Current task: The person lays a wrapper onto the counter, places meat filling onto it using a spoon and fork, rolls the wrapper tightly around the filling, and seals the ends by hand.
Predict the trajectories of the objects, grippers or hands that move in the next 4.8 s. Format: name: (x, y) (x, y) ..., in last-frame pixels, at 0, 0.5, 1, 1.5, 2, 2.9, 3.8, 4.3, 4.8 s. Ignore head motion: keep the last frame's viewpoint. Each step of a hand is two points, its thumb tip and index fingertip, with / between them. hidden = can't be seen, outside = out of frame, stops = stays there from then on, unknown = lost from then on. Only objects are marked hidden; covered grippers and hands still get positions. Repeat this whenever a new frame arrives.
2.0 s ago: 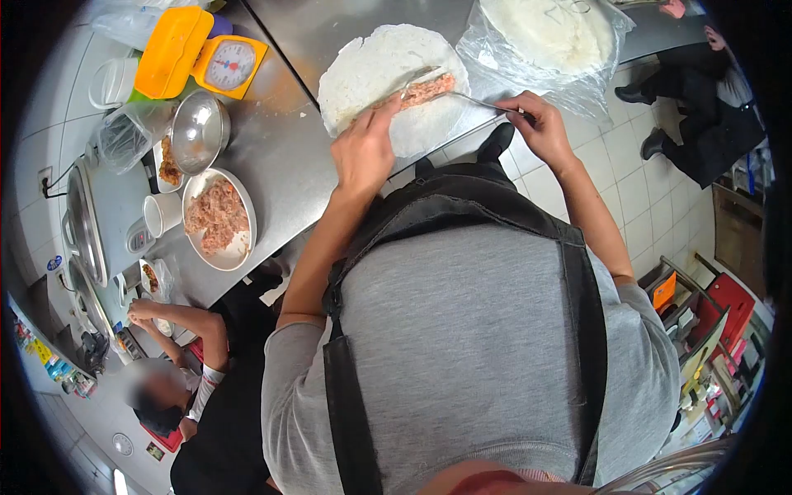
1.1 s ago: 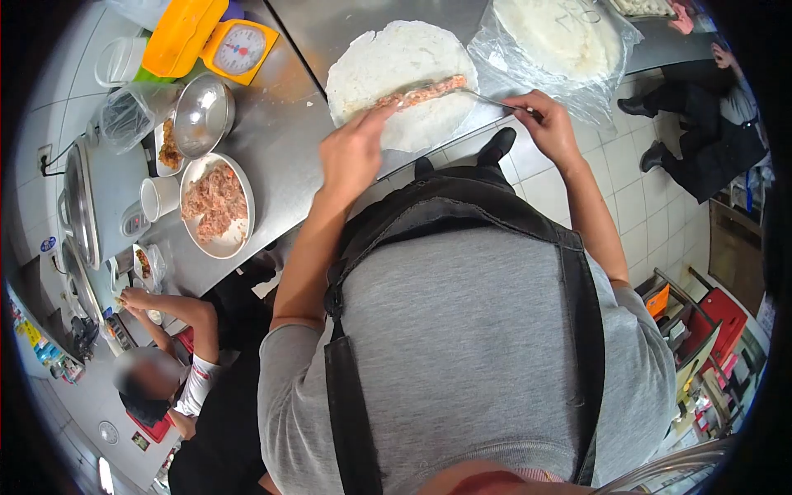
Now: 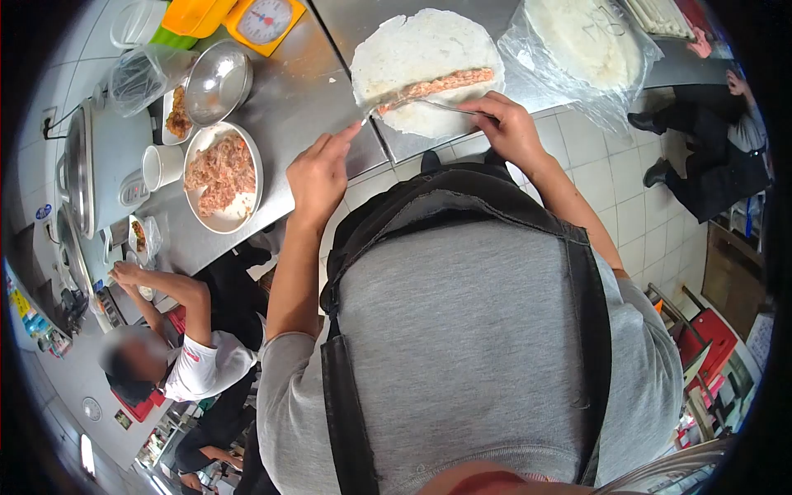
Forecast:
strip of pink meat filling: (434, 87) (433, 86) (433, 86) (435, 85) (438, 83) (445, 81) (452, 81) (458, 79) (442, 86)
metal spoon: (368, 116) (340, 125) (351, 110) (372, 115) (425, 93) (438, 83) (438, 79) (454, 77) (408, 101)
metal fork: (445, 106) (440, 114) (434, 113) (463, 102) (502, 100) (521, 98) (530, 101) (517, 102) (510, 104)
left hand: (340, 146)/(354, 123) (319, 158)/(332, 136) (334, 141)/(341, 119) (355, 141)/(363, 120) (397, 120)/(411, 102) (413, 105)/(430, 86) (416, 100)/(430, 82) (428, 93)/(442, 79) (385, 128)/(399, 105)
right hand: (475, 121)/(461, 108) (473, 129)/(460, 116) (463, 125)/(447, 113) (488, 115)/(474, 101) (523, 113)/(513, 100) (544, 117)/(535, 103) (551, 120)/(544, 106) (537, 118)/(527, 105) (529, 117)/(521, 103)

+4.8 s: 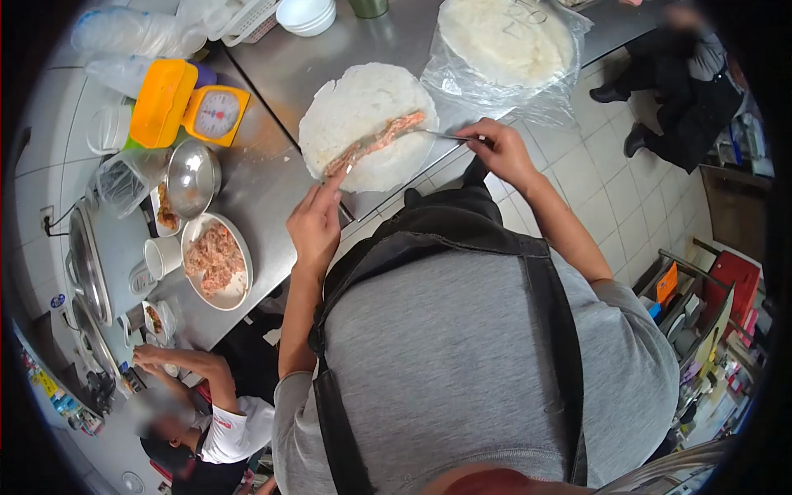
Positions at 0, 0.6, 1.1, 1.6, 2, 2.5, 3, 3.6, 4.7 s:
metal spoon: (349, 166) (336, 167) (313, 180) (325, 186) (327, 180) (333, 183) (341, 156) (306, 185) (234, 308)
metal fork: (445, 136) (413, 150) (394, 164) (404, 152) (414, 146) (402, 152) (418, 144) (415, 153) (240, 281)
left hand: (335, 196)/(342, 171) (324, 196)/(330, 175) (306, 209)/(308, 189) (313, 215)/(318, 194) (314, 211)/(320, 190) (320, 213)/(325, 191) (330, 190)/(336, 167) (311, 197)/(314, 175) (237, 322)/(233, 314)
right hand: (467, 143)/(455, 133) (440, 157)/(426, 149) (422, 166)/(406, 157) (432, 155)/(418, 148) (441, 153)/(427, 144) (428, 159)/(415, 150) (444, 150)/(431, 142) (442, 155)/(427, 146) (260, 278)/(251, 274)

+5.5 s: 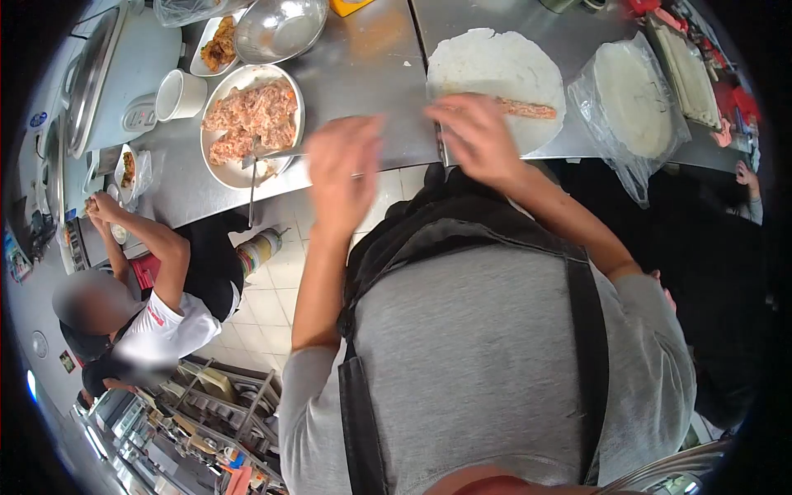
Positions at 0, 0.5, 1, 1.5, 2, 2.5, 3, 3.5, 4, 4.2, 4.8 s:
left hand: (377, 144)/(376, 117) (475, 117)/(484, 91) (513, 123)/(514, 95) (469, 119)/(474, 93) (456, 117)/(467, 97) (465, 122)/(474, 96) (506, 119)/(521, 85) (546, 123)/(566, 96) (557, 123)/(571, 99) (546, 121)/(555, 109) (464, 115)/(467, 99)
right hand: (448, 139)/(428, 112) (567, 136)/(571, 116) (540, 119)/(540, 101) (544, 125)/(545, 103) (533, 150)/(533, 137) (522, 155)/(525, 139) (537, 159)/(540, 147) (571, 178)/(573, 170) (580, 178)/(583, 170) (553, 173)/(554, 162) (526, 161)/(530, 152)

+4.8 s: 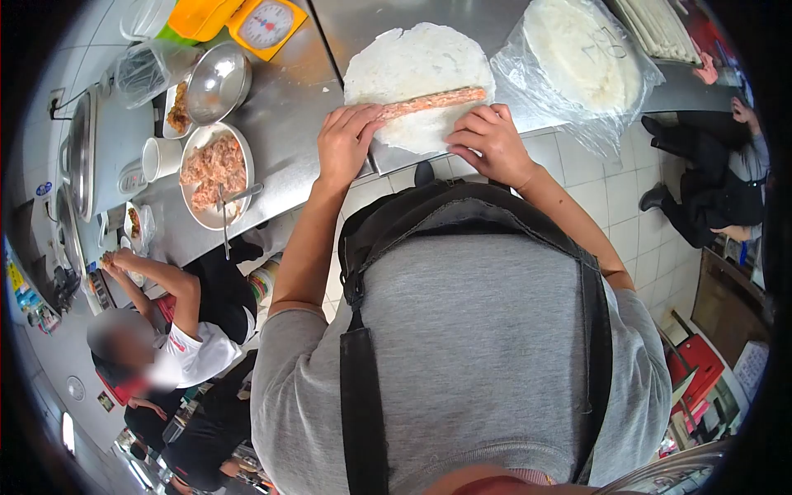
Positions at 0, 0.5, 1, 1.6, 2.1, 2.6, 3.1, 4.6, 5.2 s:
round white wrapper: (420, 87) (420, 87) (418, 88) (416, 82) (421, 72) (422, 65) (416, 69) stops
left hand: (381, 123)/(379, 108) (392, 151)/(391, 120) (393, 148)/(394, 144) (395, 128)/(399, 106) (386, 97)/(384, 90) (383, 80)/(380, 69) (410, 109)/(399, 81) (414, 110)/(413, 93) (414, 108)/(414, 92)
right hand: (456, 152)/(454, 142) (451, 141)/(448, 138) (453, 143)/(454, 136) (441, 117)/(442, 105) (461, 85)/(467, 76) (446, 76)/(441, 52) (442, 106)/(434, 73) (444, 104)/(423, 78) (441, 102)/(419, 78)

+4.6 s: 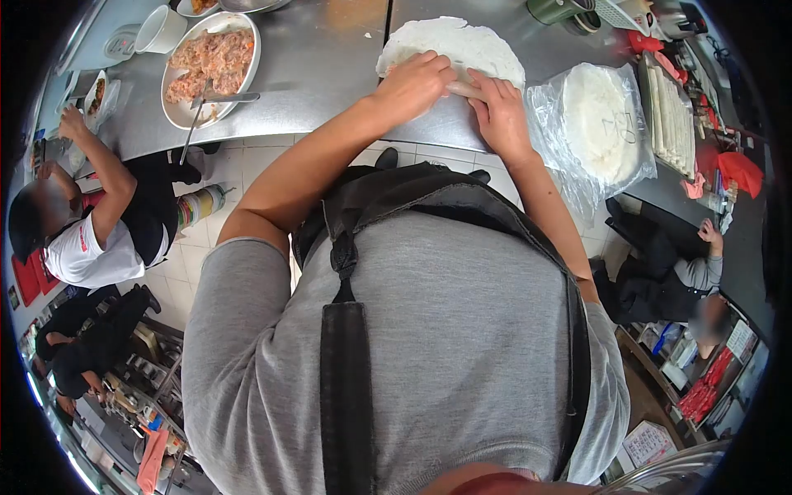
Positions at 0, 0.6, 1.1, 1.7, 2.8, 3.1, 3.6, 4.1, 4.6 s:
round white wrapper: (452, 66) (452, 66) (456, 63) (454, 65) (463, 64) (463, 61) (466, 60) stops
left hand: (442, 95)/(449, 80) (442, 94)/(451, 79) (419, 92)/(430, 74) (434, 96)/(443, 81) (429, 78)/(434, 70) (441, 67)/(450, 60) (449, 87)/(463, 73) (445, 81)/(456, 67) (449, 76)/(455, 63)
right hand: (471, 104)/(468, 72) (470, 100)/(466, 70) (480, 108)/(478, 76) (472, 106)/(467, 66) (487, 91)/(487, 88) (487, 76)/(486, 70) (465, 93)/(464, 75) (462, 88)/(464, 72) (471, 81)/(469, 66)

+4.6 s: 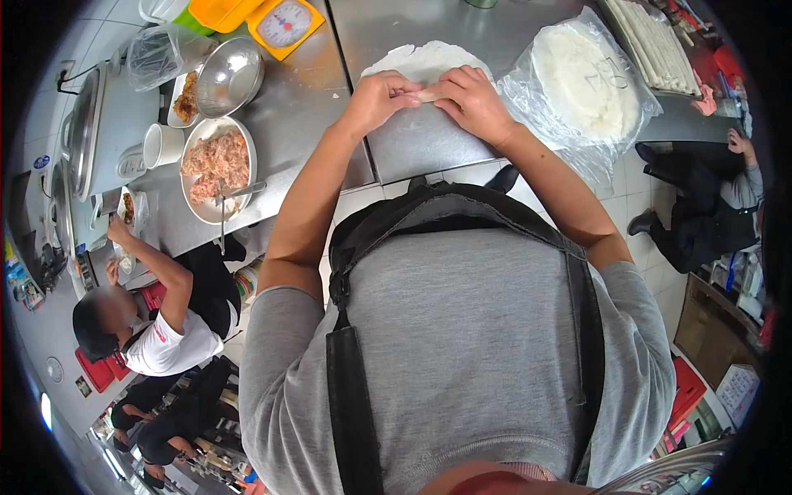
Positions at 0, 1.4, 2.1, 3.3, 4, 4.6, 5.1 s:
round white wrapper: (424, 79) (418, 70) (415, 80) (422, 111) (424, 111) (436, 106) (437, 108)
left hand: (418, 104)/(419, 89) (401, 82)/(402, 73) (396, 108)/(393, 84) (328, 81)/(363, 72) (415, 89)/(448, 74) (377, 133)/(410, 113) (392, 124)/(423, 104)
right hand: (437, 102)/(429, 89) (434, 81)/(426, 73) (423, 101)/(416, 73) (428, 142)/(420, 103) (429, 140)/(424, 104) (430, 136)/(431, 99) (433, 136)/(430, 101)

